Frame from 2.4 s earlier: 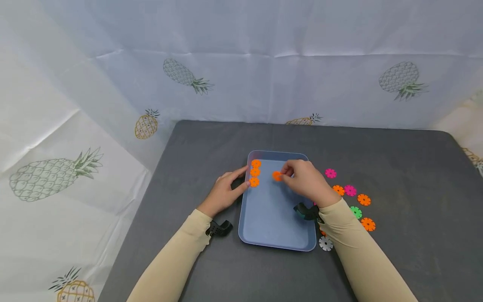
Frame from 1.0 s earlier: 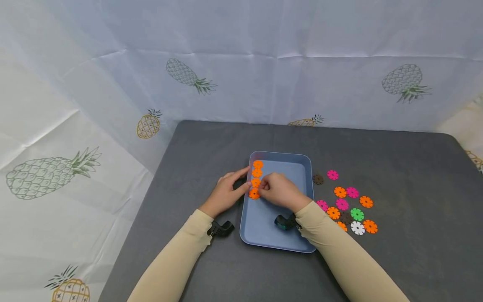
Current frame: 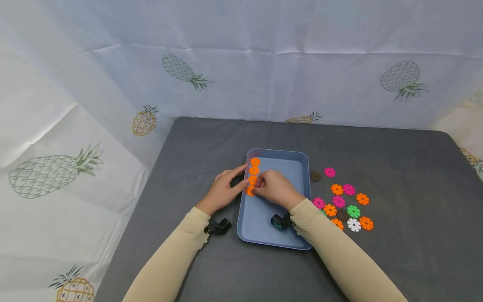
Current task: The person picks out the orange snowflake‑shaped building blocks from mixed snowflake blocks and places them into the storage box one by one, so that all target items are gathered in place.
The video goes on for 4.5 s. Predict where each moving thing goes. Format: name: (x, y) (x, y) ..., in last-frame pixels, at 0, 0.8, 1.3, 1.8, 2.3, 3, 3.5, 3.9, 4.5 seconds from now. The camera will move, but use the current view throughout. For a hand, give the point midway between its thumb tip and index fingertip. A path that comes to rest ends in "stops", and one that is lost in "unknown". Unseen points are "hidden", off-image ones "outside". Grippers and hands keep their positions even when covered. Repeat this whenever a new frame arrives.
orange snowflake block: (330, 210) (330, 210) hidden hidden hidden (329, 210) (330, 209) (330, 209) (330, 198)
right hand: (255, 193) (257, 189) (269, 187) (292, 195) (314, 203) (331, 214) (331, 215) (335, 212) (336, 200)

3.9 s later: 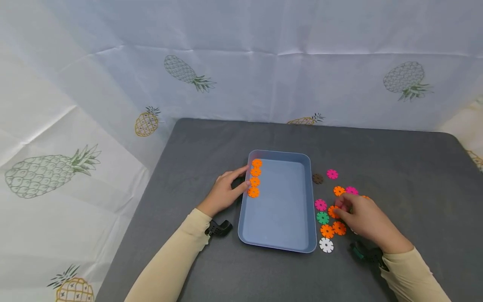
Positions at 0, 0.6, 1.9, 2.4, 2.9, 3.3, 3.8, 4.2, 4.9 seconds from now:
orange snowflake block: (333, 211) (333, 200) (283, 181) (267, 182) (254, 194) (253, 201) stops
right hand: (338, 214) (340, 203) (288, 183) (272, 184) (258, 195) (256, 201) stops

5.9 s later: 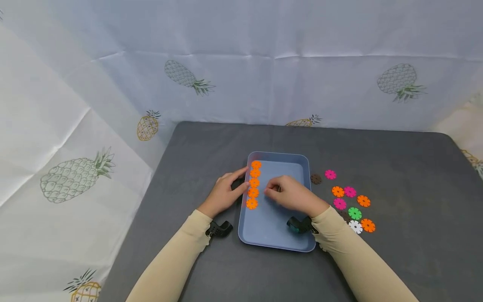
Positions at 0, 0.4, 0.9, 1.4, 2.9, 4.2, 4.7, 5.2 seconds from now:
orange snowflake block: (338, 191) (338, 191) (338, 191) hidden (337, 190) (331, 187) (316, 186) (301, 185)
right hand: (266, 196) (280, 191) (293, 189) (306, 190) (337, 192) (337, 191) (323, 189) (307, 188)

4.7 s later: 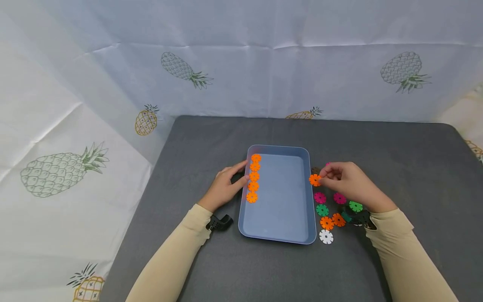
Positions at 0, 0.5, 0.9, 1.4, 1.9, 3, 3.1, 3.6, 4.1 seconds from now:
orange snowflake block: (315, 180) (300, 180) (286, 183) (271, 188) (258, 198) (252, 207) stops
right hand: (322, 183) (306, 182) (292, 186) (276, 190) (262, 198) (255, 206) (254, 207) (255, 206) (257, 199)

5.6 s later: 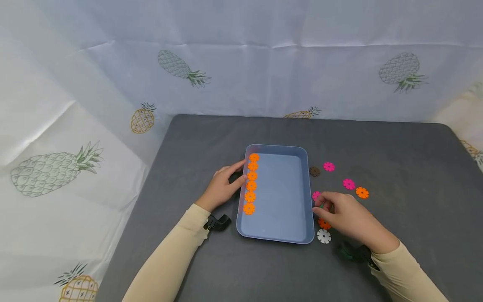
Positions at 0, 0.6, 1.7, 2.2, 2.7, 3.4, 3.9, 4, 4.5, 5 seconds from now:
orange snowflake block: hidden (334, 218) (335, 219) (332, 215) (322, 207) (293, 210) (274, 212) (270, 213) (255, 218) (250, 221)
right hand: (316, 213) (333, 222) (337, 222) (337, 216) (327, 210) (300, 213) (280, 215) (275, 216) (261, 220) (256, 221)

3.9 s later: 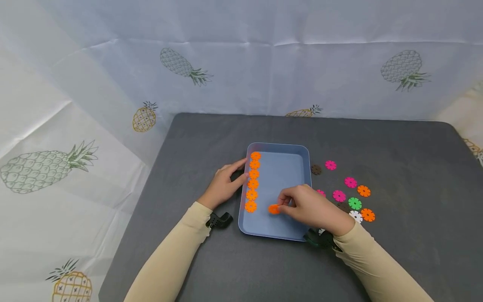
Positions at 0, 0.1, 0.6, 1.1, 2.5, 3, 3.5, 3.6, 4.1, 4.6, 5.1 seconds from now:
orange snowflake block: (275, 209) (270, 210) (256, 215) (251, 218) stops
right hand: (280, 213) (276, 213) (262, 217) (257, 218) (259, 220) (259, 219) (259, 217) (260, 216) (272, 216) (296, 209) (319, 212)

